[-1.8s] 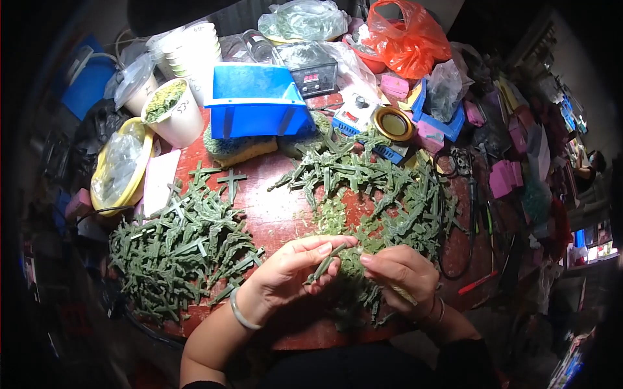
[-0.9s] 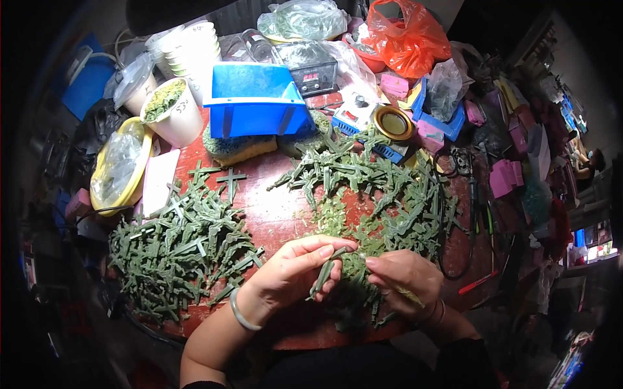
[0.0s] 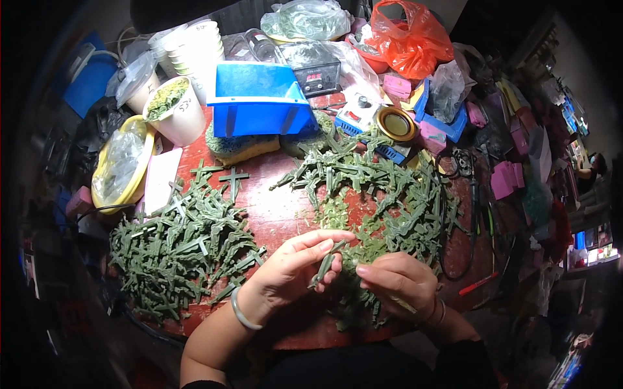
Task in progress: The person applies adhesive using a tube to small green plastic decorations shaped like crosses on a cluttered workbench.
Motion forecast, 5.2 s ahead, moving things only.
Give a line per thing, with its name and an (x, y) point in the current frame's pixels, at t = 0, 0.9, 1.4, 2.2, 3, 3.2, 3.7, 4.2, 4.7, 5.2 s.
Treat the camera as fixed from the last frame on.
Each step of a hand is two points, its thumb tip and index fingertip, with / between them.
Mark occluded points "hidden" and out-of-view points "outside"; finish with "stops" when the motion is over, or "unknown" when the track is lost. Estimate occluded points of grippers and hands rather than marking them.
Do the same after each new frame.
yellow-handled craft tool: (397, 300) (400, 297) (390, 277) (397, 286) (401, 306) (397, 307) (414, 303) (412, 243) (398, 245) (411, 260)
green plastic cross: (326, 264) (327, 265) (349, 273) (351, 264) (348, 263) (350, 265) (344, 257) (299, 239) (305, 240) (325, 259)
left hand: (326, 244)/(348, 234) (329, 246)/(351, 240) (356, 280)/(362, 239) (343, 267)/(359, 247) (341, 267)/(355, 244) (344, 269)/(355, 244) (339, 265)/(352, 240) (322, 238)/(318, 240) (329, 236)/(333, 244) (356, 274)/(363, 251)
right hand: (366, 281)/(362, 271) (371, 275)/(371, 264) (372, 273)/(364, 264) (369, 286)/(368, 263) (367, 295)/(364, 280) (362, 298)/(357, 280) (374, 297)/(374, 282) (396, 231)/(394, 221) (385, 240)/(385, 232) (384, 263)/(393, 249)

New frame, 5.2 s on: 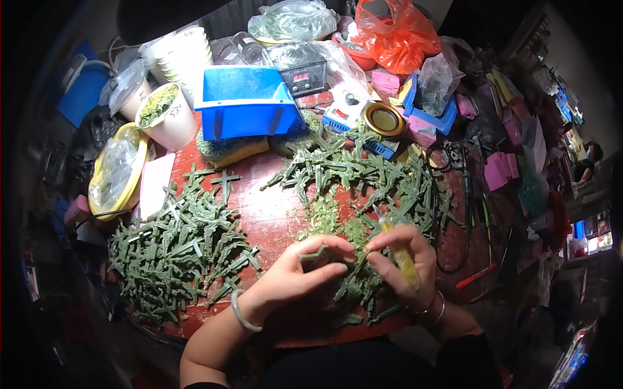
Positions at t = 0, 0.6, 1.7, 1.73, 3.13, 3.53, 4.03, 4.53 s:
yellow-handled craft tool: (400, 255) (385, 258) (389, 265) (389, 264) (397, 260) (397, 259) (401, 257) (397, 263)
green plastic cross: (360, 259) (344, 249) (342, 254) stops
left hand: (345, 270)/(352, 247) (332, 255)/(331, 251) (338, 268)/(350, 246) (338, 268)/(350, 246) (337, 267)/(345, 240) (336, 269)/(343, 241) (336, 267)/(345, 240) (339, 267)/(350, 244)
right hand: (373, 258)/(381, 244) (356, 263)/(364, 248) (363, 270)/(363, 248) (363, 268)/(364, 247) (370, 262)/(371, 246) stops

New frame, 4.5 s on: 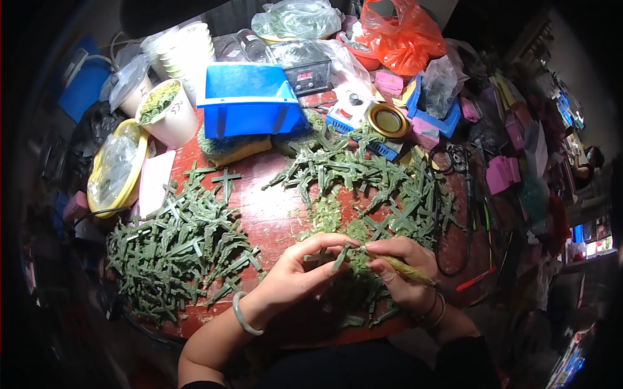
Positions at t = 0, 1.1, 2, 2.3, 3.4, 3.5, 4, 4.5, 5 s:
yellow-handled craft tool: (399, 265) (399, 268) (393, 278) (392, 279) (391, 288) (399, 275) (385, 279) (398, 276) (398, 270)
right hand: (372, 265)/(373, 247) (372, 266)/(374, 249) (367, 276)/(366, 257) (362, 278)/(360, 258) (359, 296)/(353, 278) (368, 279)/(367, 259) (356, 275)/(354, 261) (366, 268)/(365, 253) (367, 260)/(368, 247)

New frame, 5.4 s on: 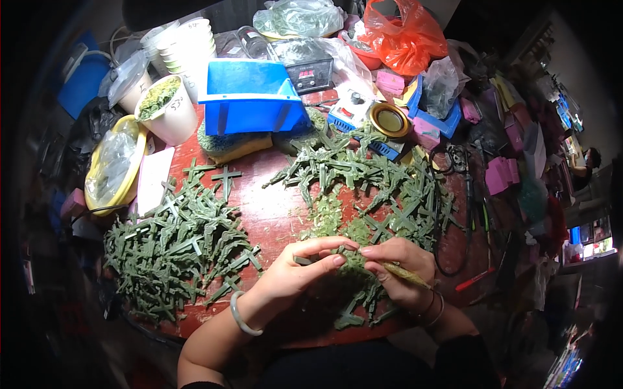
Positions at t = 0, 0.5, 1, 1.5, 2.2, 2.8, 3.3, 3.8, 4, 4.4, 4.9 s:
yellow-handled craft tool: (398, 271) (396, 280) (397, 276) (388, 281) (395, 281) (397, 282) (400, 275) (406, 264) (401, 284) (408, 263) (402, 265)
right hand: (365, 270)/(364, 256) (365, 273)/(365, 259) (366, 270)/(367, 254) (358, 274)/(356, 259) (371, 260)/(375, 246) (367, 265)/(366, 252) (369, 264)/(369, 249) (370, 264)/(372, 249) (366, 278)/(366, 265) (375, 261)/(377, 246) (373, 265)/(373, 250)

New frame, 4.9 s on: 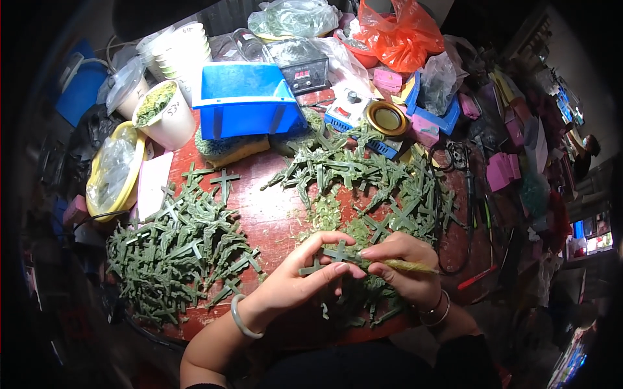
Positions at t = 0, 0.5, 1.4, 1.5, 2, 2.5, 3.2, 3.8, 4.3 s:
yellow-handled craft tool: (400, 265) (392, 276) (393, 270) (388, 276) (389, 268) (384, 290) (394, 276) (384, 300) (390, 289)
green plastic cross: (312, 269) (310, 266) (311, 266) (311, 267) (313, 280) (314, 292) (309, 296) (313, 292) (313, 292)
green plastic cross: (340, 256) (337, 251) (339, 252) (342, 258) (346, 266) (326, 260) stops
left hand: (342, 264)/(350, 237) (339, 256)/(345, 237) (337, 256)/(336, 251) (341, 263)/(341, 256) (336, 256)/(341, 244) (317, 251)/(347, 235) stops
right hand: (371, 266)/(371, 250) (366, 268)/(365, 252) (371, 257)/(370, 241) (366, 261)/(365, 247) (364, 263)/(361, 249) (356, 283)/(352, 261) (369, 261)/(366, 245) (354, 280)/(349, 266) (361, 273)/(360, 256)

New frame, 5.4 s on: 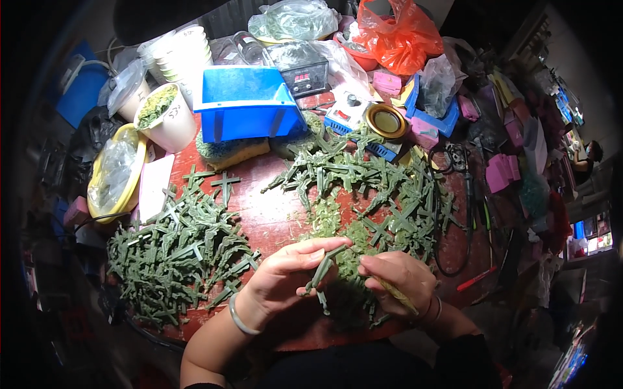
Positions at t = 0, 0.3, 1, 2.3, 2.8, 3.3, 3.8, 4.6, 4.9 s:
yellow-handled craft tool: (393, 290) (392, 290) (385, 270) (395, 269) (390, 270) (389, 277) (379, 278) (393, 281) (391, 285)
green plastic cross: (323, 267) (323, 271) (344, 276) (325, 258) (324, 262) (331, 256) stops
left hand: (319, 254)/(346, 240) (318, 256)/(346, 242) (341, 267)/(347, 237) (322, 256)/(336, 242) (318, 261)/(336, 247) (335, 258)/(342, 243) (337, 262)/(346, 241) stops
right hand: (363, 279)/(364, 259) (362, 280)/(364, 259) (362, 267)/(360, 254) (369, 264)/(370, 238) (362, 272)/(362, 247) (369, 269)/(369, 249) (362, 265)/(356, 248) (368, 281)/(364, 260) (363, 282)/(360, 261)

